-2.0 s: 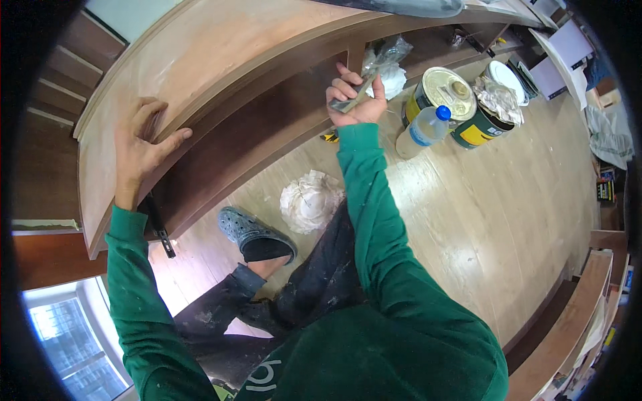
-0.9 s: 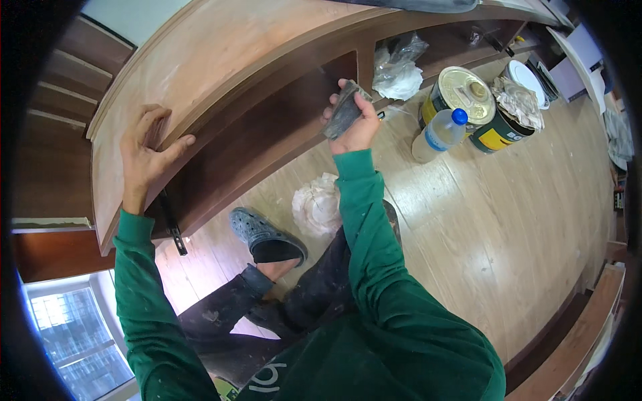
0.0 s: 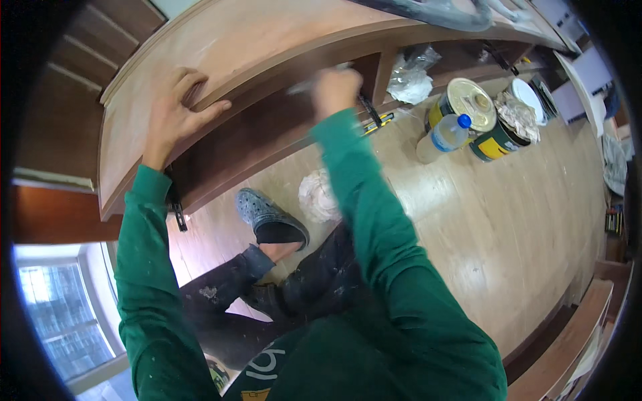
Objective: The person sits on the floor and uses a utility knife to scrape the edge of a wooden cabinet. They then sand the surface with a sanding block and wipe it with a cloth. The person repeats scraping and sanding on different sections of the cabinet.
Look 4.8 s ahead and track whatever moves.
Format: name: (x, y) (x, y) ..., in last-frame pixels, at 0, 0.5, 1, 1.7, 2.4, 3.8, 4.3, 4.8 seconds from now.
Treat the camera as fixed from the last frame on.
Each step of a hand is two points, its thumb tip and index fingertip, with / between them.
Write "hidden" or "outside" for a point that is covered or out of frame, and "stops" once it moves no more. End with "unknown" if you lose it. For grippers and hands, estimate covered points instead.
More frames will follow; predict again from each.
dark gray sanding block: (319, 79) (311, 84) (319, 136) (195, 153) (204, 145) (283, 196) (197, 219) (172, 168)
left hand: (221, 103)/(202, 80) (222, 104)/(202, 80) (222, 154)/(222, 149) (122, 207)/(138, 198) (105, 206)/(122, 199) (128, 217)/(133, 202) (192, 212)/(196, 205) (160, 173)/(162, 171)
right hand: (324, 70)/(320, 74) (293, 80)/(288, 81) (321, 131)/(316, 119) (198, 141)/(199, 136) (198, 142)/(199, 135) (289, 196)/(282, 183) (213, 232)/(193, 214) (255, 28)/(269, 5)

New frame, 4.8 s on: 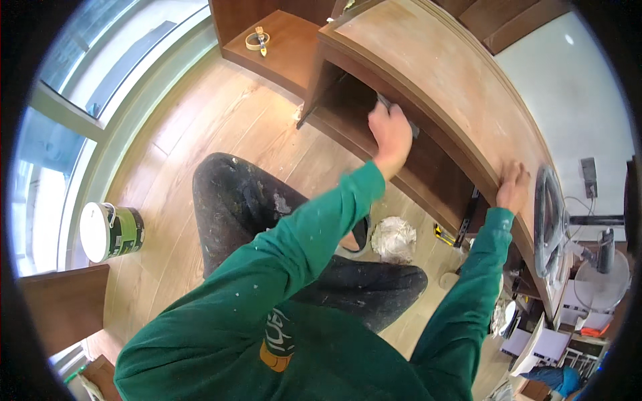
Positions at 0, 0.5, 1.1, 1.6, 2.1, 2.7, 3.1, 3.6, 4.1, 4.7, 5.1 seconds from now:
dark gray sanding block: (397, 113) (348, 81) (337, 80) (315, 110) (333, 112) (358, 116) (351, 97) (277, 96) (287, 92) (323, 133) (398, 212)
left hand: (386, 98)/(387, 99) (349, 69)/(348, 65) (330, 73)/(332, 73) (308, 96)/(318, 88) (330, 100)/(336, 92) (362, 102)/(372, 96) (347, 79)/(356, 73) (265, 82)/(273, 75) (277, 79)/(281, 72) (332, 125)/(341, 121) (347, 63)/(354, 62)
right hand: (518, 167)/(527, 165) (515, 170)/(522, 166) (517, 177)/(521, 170) (437, 161)/(432, 148) (395, 115)/(390, 102) (479, 185)/(474, 167) (473, 171)/(469, 161) (375, 79)/(367, 68) (381, 80)/(375, 70) (381, 94)/(377, 79) (408, 170)/(404, 158)

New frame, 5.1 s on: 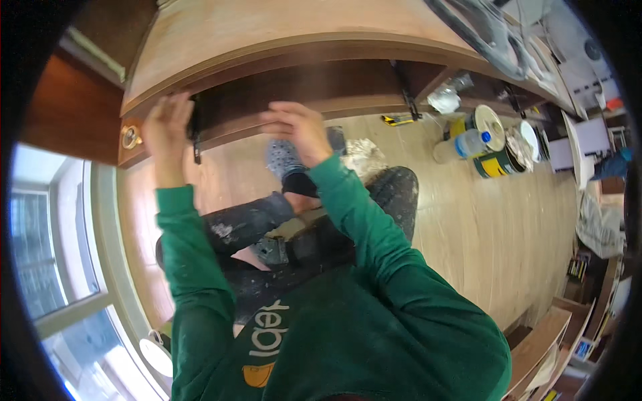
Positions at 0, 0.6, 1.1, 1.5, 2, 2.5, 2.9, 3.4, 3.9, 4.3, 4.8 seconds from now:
yellow and black utility knife: (400, 120) (399, 130) (329, 162) (196, 130) (193, 140) (197, 141) (187, 136) (179, 139) stops
left hand: (165, 101)/(171, 93) (145, 97)/(156, 104) (154, 89)/(162, 96) (158, 87)/(168, 95) (181, 111)/(196, 101) (184, 110)/(200, 100) (159, 104)/(173, 91) (171, 101)/(188, 95) stops
right hand: (287, 109)/(277, 103) (398, 124)/(406, 133) (332, 142)/(324, 142) (200, 109)/(191, 110) (203, 132)/(189, 131) (207, 134)/(199, 136) (198, 123)/(192, 123) (185, 124)/(179, 124) (179, 125)/(172, 128) (181, 125)/(175, 124) (179, 123)/(175, 121)

